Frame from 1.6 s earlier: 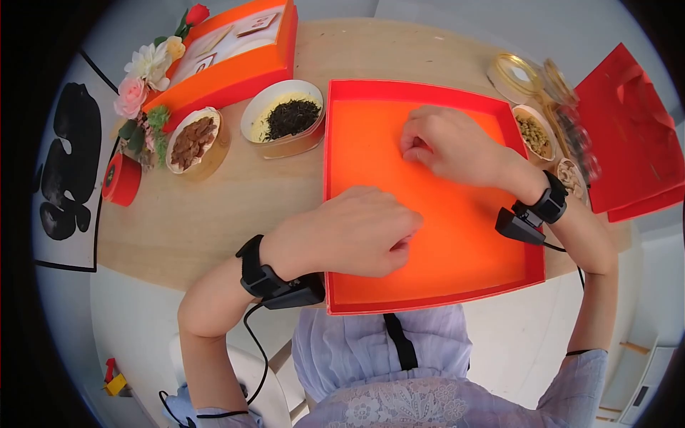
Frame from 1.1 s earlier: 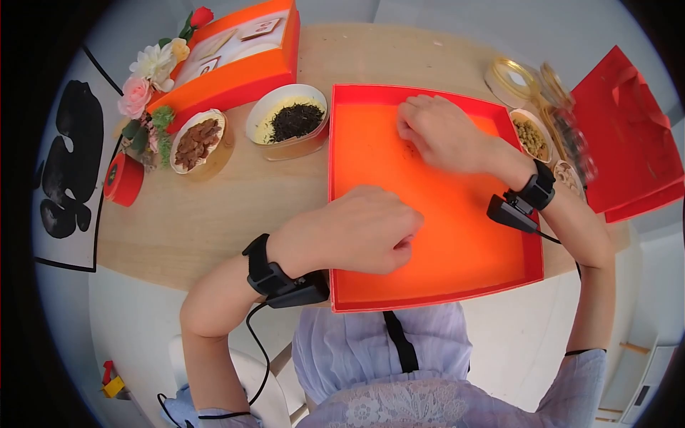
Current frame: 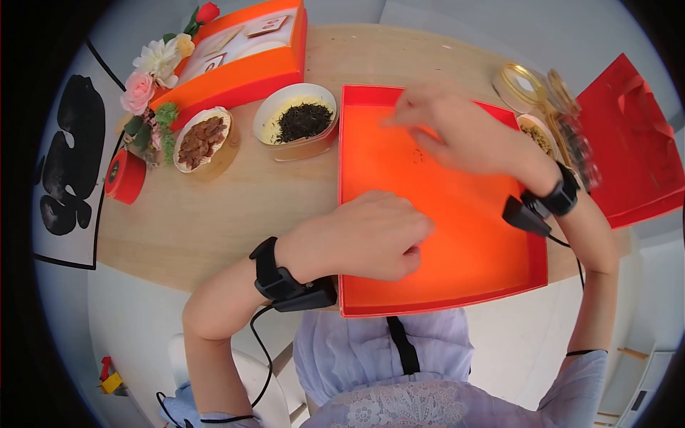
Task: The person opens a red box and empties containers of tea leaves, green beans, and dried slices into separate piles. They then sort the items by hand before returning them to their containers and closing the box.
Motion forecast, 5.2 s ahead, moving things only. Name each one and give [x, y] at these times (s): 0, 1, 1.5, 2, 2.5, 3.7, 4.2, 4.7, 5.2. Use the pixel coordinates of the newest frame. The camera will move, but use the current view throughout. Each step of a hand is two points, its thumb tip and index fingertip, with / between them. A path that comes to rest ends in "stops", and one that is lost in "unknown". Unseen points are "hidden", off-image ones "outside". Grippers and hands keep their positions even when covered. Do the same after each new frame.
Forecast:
right hand: [419, 133]/[391, 120] [463, 185]/[429, 160] [449, 210]/[427, 159] [439, 168]/[429, 157] [423, 159]/[423, 157] [326, 101]/[307, 99] [448, 187]/[442, 160] [439, 180]/[426, 146] [423, 176]/[389, 149]

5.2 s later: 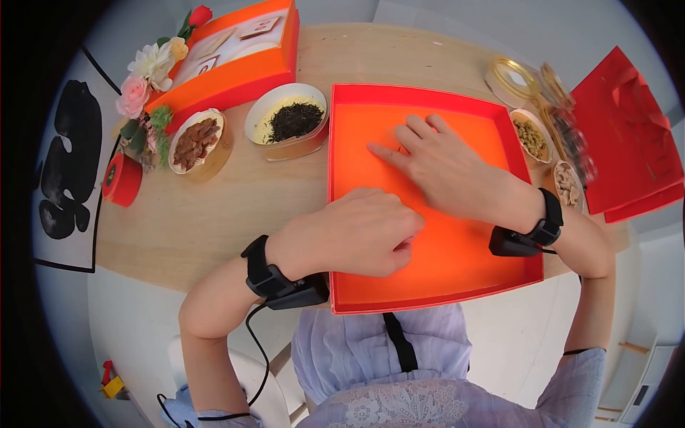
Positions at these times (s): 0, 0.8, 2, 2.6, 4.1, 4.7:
right hand: [414, 171]/[380, 146] [441, 171]/[412, 148] [441, 167]/[429, 160] [296, 105]/[307, 99] [423, 148]/[426, 147] [314, 93]/[319, 99]

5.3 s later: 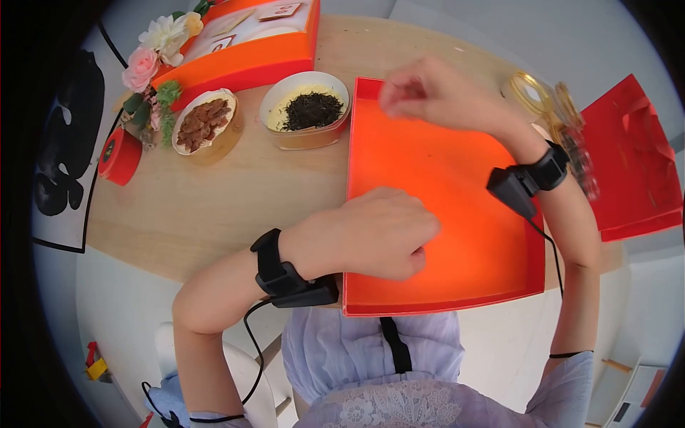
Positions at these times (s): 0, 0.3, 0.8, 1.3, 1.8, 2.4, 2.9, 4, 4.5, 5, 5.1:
paper bowl of dark tea leaves: [305, 110] [305, 110] [305, 110] [305, 110] [305, 110] [302, 83] [418, 162] [362, 133] [324, 181] [246, 166] [250, 165]
left hand: [411, 248]/[402, 242] [411, 248]/[401, 243] [411, 248]/[401, 242] [413, 253]/[404, 246] [290, 146]/[285, 127] [273, 133]/[264, 119] [386, 222]/[391, 210] [315, 114]/[326, 99] [264, 159]/[275, 143] [211, 174]/[221, 167] [217, 178]/[225, 170]
right hand: [394, 114]/[389, 107] [439, 158]/[439, 152] [433, 132]/[432, 131] [324, 84]/[311, 72] [510, 195]/[506, 177] [540, 207]/[535, 194] [464, 149]/[434, 130] [401, 103]/[375, 98] [491, 167]/[460, 169] [569, 243]/[565, 229] [577, 229]/[574, 219]

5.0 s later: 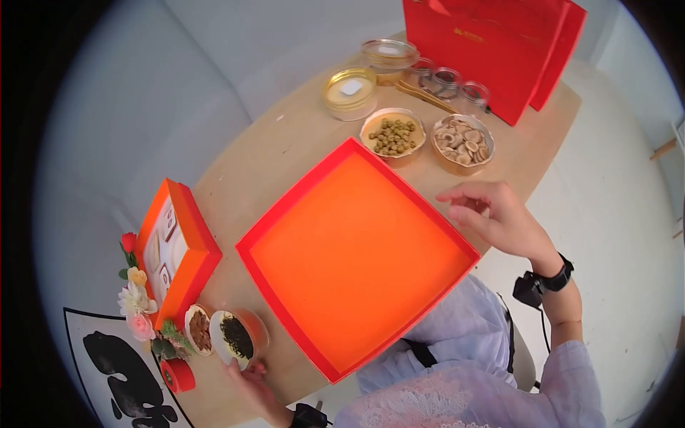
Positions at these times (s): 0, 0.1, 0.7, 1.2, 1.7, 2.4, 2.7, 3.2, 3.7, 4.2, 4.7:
round clear lid with gold rim: [389, 50] [389, 50] [379, 53] [391, 38] [459, 115] [463, 137] [460, 136] [458, 145] stops
round clear lid with gold rim: hidden hidden hidden hidden [387, 56] [387, 56] [387, 56] [387, 56] [387, 56] [379, 59] [390, 117]
right hand: [452, 213]/[444, 199] [454, 189]/[448, 178] [387, 64]/[392, 56] [404, 15]/[401, 12] [473, 84]/[459, 83] [468, 113]/[464, 103] [451, 169]/[462, 105] [449, 175]/[452, 118] [408, 91]/[413, 68] [392, 68]/[396, 62] [394, 86]/[392, 93]

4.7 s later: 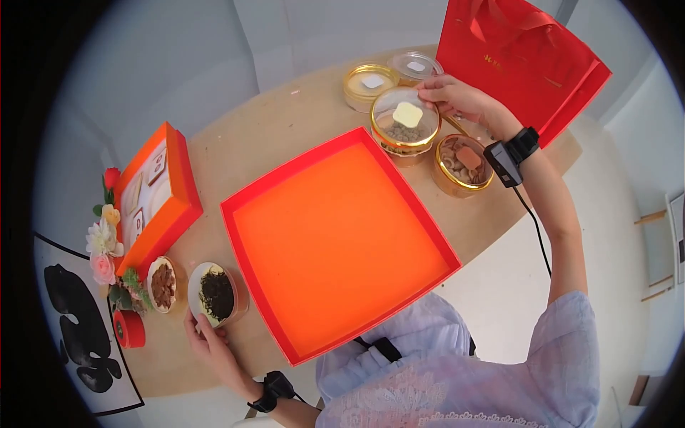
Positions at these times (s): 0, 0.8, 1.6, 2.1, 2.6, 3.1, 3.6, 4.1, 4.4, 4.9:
round clear lid with gold rim: [406, 118] [403, 132] [400, 125] stops
clear heart-shaped lid: [415, 66] [415, 66] [415, 66] [415, 66] [415, 66] [399, 38] [209, 285] [206, 289] [205, 288] [367, 39]
left hand: [197, 315]/[194, 305] [195, 315]/[194, 304] [196, 315]/[195, 305] [196, 315]/[196, 305] [196, 316]/[190, 304] [198, 318]/[188, 305] [182, 329]/[184, 306] [222, 315]/[184, 301] stops
right hand: [417, 90]/[413, 97] [408, 174]/[391, 106] [402, 161]/[385, 102] [405, 161]/[382, 107] [398, 103]/[395, 66] [413, 38]/[418, 32] [198, 259]/[201, 251] [198, 259]/[205, 254] [194, 264]/[201, 259] [376, 51]/[381, 44]

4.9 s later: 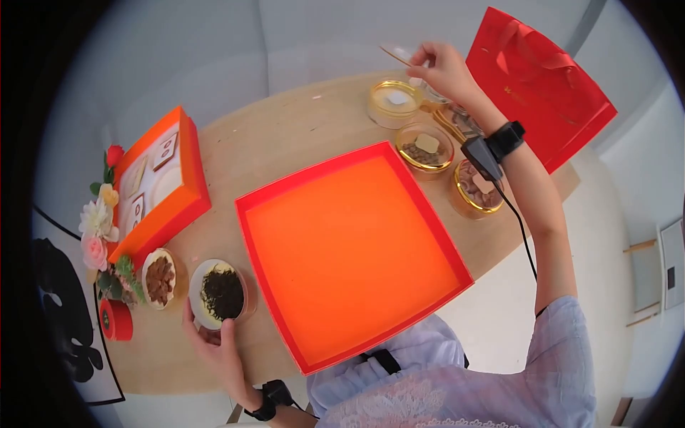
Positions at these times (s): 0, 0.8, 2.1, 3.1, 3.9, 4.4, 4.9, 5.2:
clear heart-shaped lid: [401, 57] [435, 85] stops
round clear lid with yellow-gold rim: [396, 97] [390, 98] [228, 182] [228, 182] [228, 182] [220, 181] [232, 173] [216, 158]
left hand: [228, 319]/[187, 298] [226, 321]/[188, 299] [244, 324]/[180, 302] [249, 324]/[182, 298] [243, 323]/[182, 296] [243, 322]/[182, 299] [250, 321]/[175, 300] [251, 318]/[174, 292]
right hand: [410, 70]/[415, 64] [399, 112]/[401, 106] [211, 252]/[211, 252] [218, 279]/[211, 262] [231, 273]/[215, 261] [218, 210]/[225, 198] [233, 199]/[232, 193] [224, 175]/[219, 172]

